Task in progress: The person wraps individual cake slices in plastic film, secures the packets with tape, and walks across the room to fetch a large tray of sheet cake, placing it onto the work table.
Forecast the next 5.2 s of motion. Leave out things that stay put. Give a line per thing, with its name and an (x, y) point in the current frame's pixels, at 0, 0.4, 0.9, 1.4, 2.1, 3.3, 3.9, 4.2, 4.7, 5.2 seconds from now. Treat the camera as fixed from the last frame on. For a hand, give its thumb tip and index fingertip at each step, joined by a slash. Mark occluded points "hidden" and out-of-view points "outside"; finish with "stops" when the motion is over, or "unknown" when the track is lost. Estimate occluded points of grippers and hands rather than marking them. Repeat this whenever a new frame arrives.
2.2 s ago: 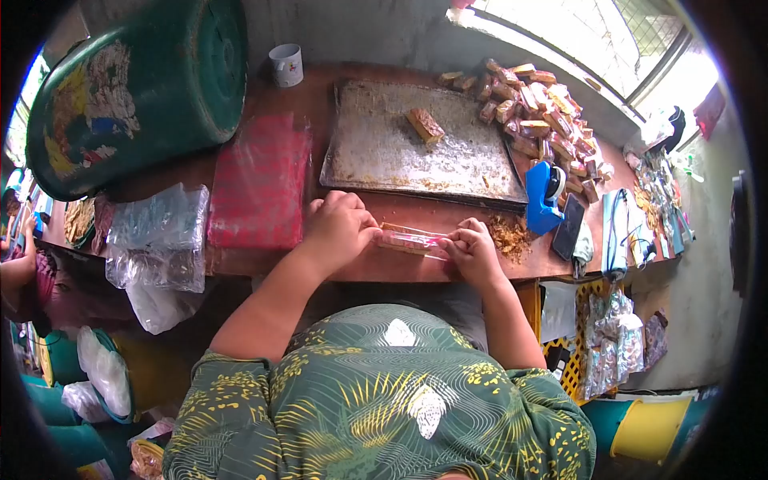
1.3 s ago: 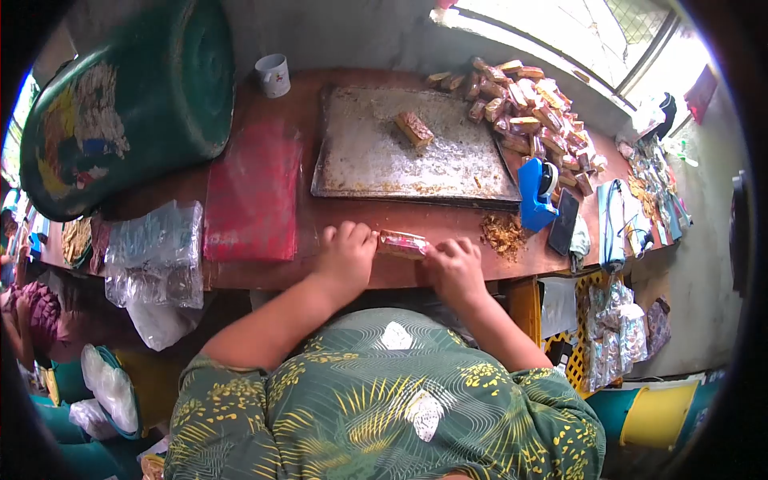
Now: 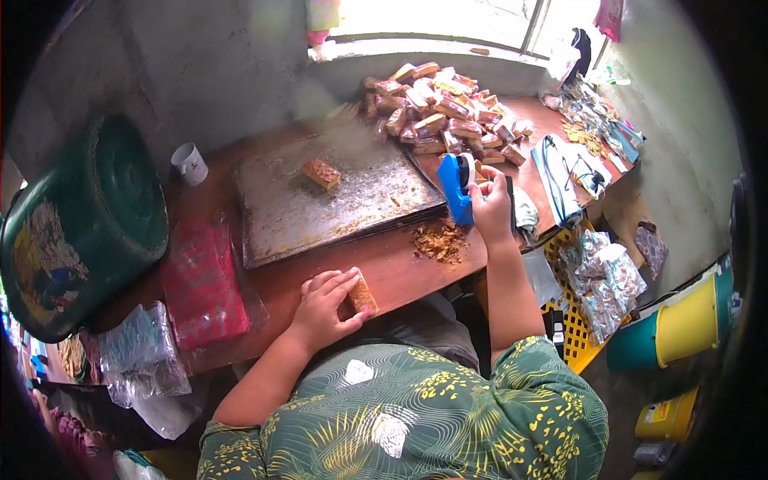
cake slice wrapped in film: (361, 294) (362, 293) (360, 288) (380, 273) (424, 151) stops
brown cake slice: (320, 174) (320, 174) (320, 174) (320, 174) (320, 174) (333, 272) (338, 276) (338, 277) stops
clear plastic film sheet: hidden hidden hidden hidden (219, 274) (326, 297) (338, 290) (333, 271) (340, 279) (337, 276)
left hand: (363, 316)/(356, 278) (364, 314)/(352, 274) (356, 299)/(349, 261) (277, 263)/(273, 248) (207, 269)/(203, 273) (324, 314)/(298, 280) (324, 252)/(316, 230) (333, 267)/(331, 248) (338, 283)/(338, 248) (308, 283)/(315, 277)
right hand: (472, 185)/(483, 171) (448, 238)/(452, 232) (363, 303)/(361, 265) (380, 279)/(366, 260) (325, 184)/(333, 158) (351, 284)/(341, 256) (369, 330)/(356, 319) (349, 276)/(348, 268) (354, 280)/(352, 275) (369, 272)/(360, 271)

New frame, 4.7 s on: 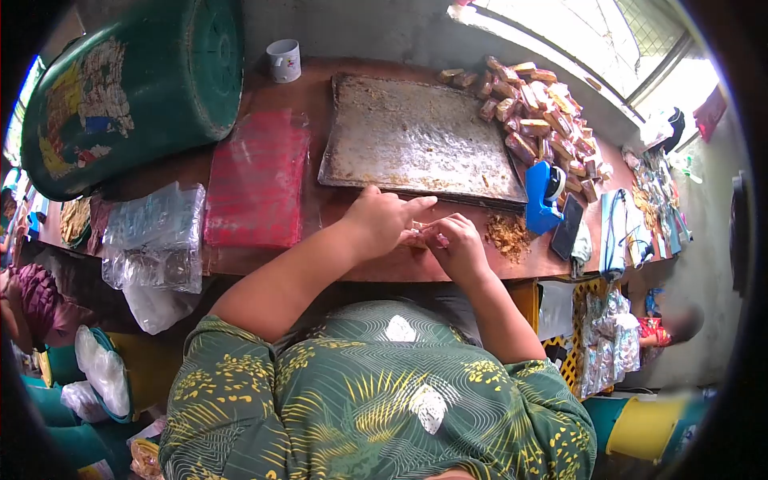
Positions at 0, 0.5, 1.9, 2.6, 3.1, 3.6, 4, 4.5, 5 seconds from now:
brown cake slice: (416, 235) (409, 235) (409, 245) (433, 252) (434, 252) (432, 250) (432, 249) hidden hidden
clear plastic film sheet: (418, 232) (410, 227) (411, 242) (436, 251) (438, 252) (435, 250) (433, 249) hidden hidden
left hand: (415, 235)/(429, 201) (382, 223)/(390, 220) (390, 257)/(387, 230) (430, 277)/(439, 233) (433, 273)/(439, 235) (431, 271)/(438, 233) (433, 241)/(440, 208) (380, 251)/(384, 242) (226, 305)/(222, 301)
right hand: (429, 238)/(430, 232) (440, 236)/(433, 232) (425, 278)/(435, 248) (468, 259)/(473, 237) (555, 203)/(564, 203) (449, 273)/(457, 253) (429, 265)/(440, 217) (528, 181)/(532, 167) (431, 195)/(424, 185)

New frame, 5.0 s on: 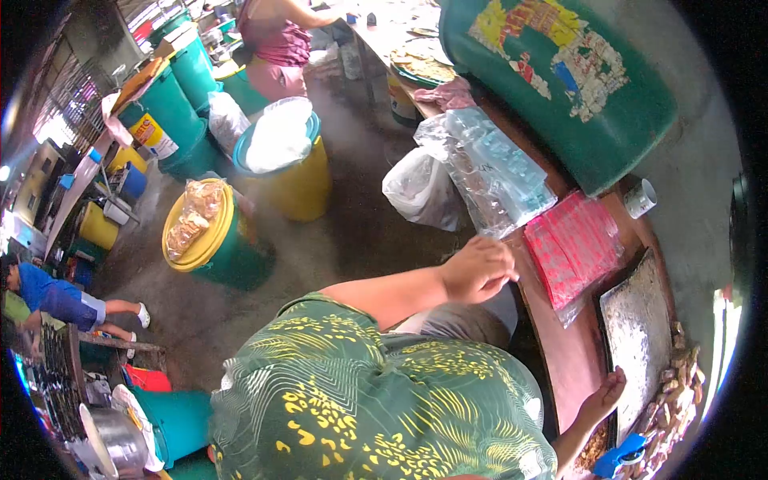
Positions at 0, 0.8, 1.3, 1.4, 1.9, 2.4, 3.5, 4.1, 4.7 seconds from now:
large tray of sheet cake: (138, 84) (138, 84) (138, 84) (138, 84) (138, 84) (138, 84) (138, 84) (137, 81) (126, 67)
left hand: (503, 280)/(512, 278) (528, 242)/(537, 232) (532, 247)/(535, 236) (530, 248)/(534, 238) (331, 243)/(326, 243) (285, 273)/(286, 273) (150, 119)/(154, 121) (153, 83)/(155, 83) (132, 63)/(135, 62)
right hand: (611, 381)/(615, 371) (598, 359)/(601, 351) (583, 310)/(592, 302) (579, 291)/(587, 282) (563, 243)/(567, 232) (398, 133)/(394, 121) (281, 16)/(282, 11) (307, 65)/(314, 63) (358, 176)/(367, 178)

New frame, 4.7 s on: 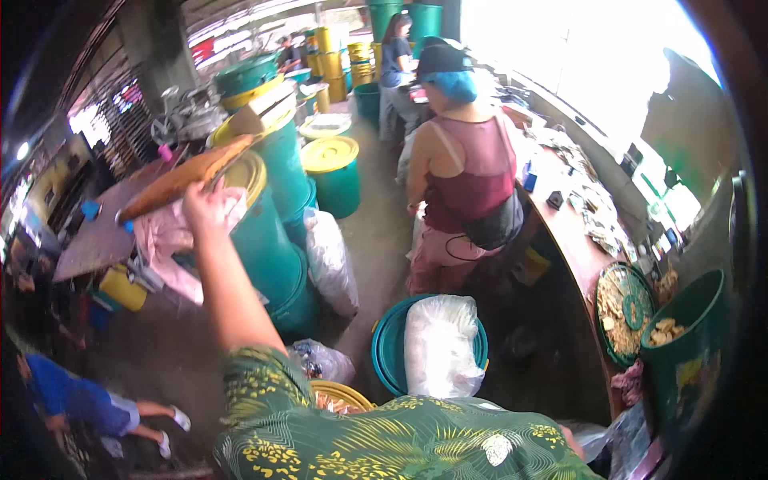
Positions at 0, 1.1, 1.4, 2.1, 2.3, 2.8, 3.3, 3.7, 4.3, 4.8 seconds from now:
right hand: (541, 437)/(544, 434) outside outside outside outside unknown

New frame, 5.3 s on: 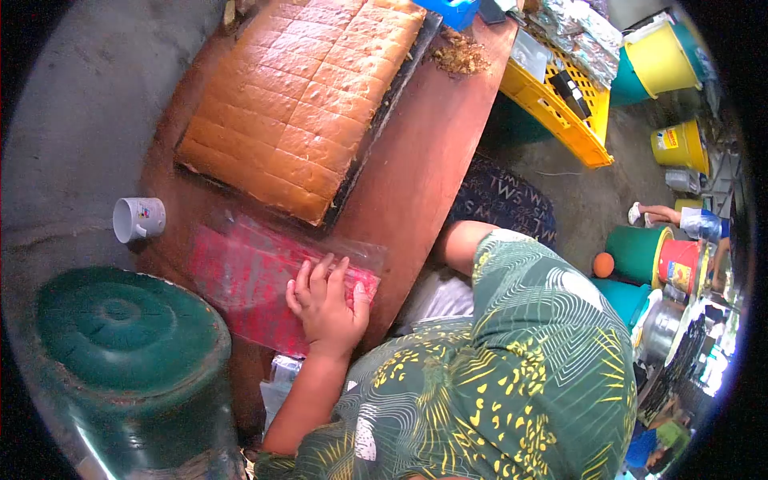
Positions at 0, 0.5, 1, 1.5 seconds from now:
stool with dark blue lettered cushion: (504, 210) (508, 199) (479, 175) (502, 168)
left hand: (358, 288)/(343, 261) (358, 288)/(342, 262) (364, 287)/(344, 265) (365, 227)/(333, 217)
right hand: (398, 233)/(394, 220) (462, 197)/(459, 184) (492, 180)/(475, 162) (494, 184)/(481, 163)

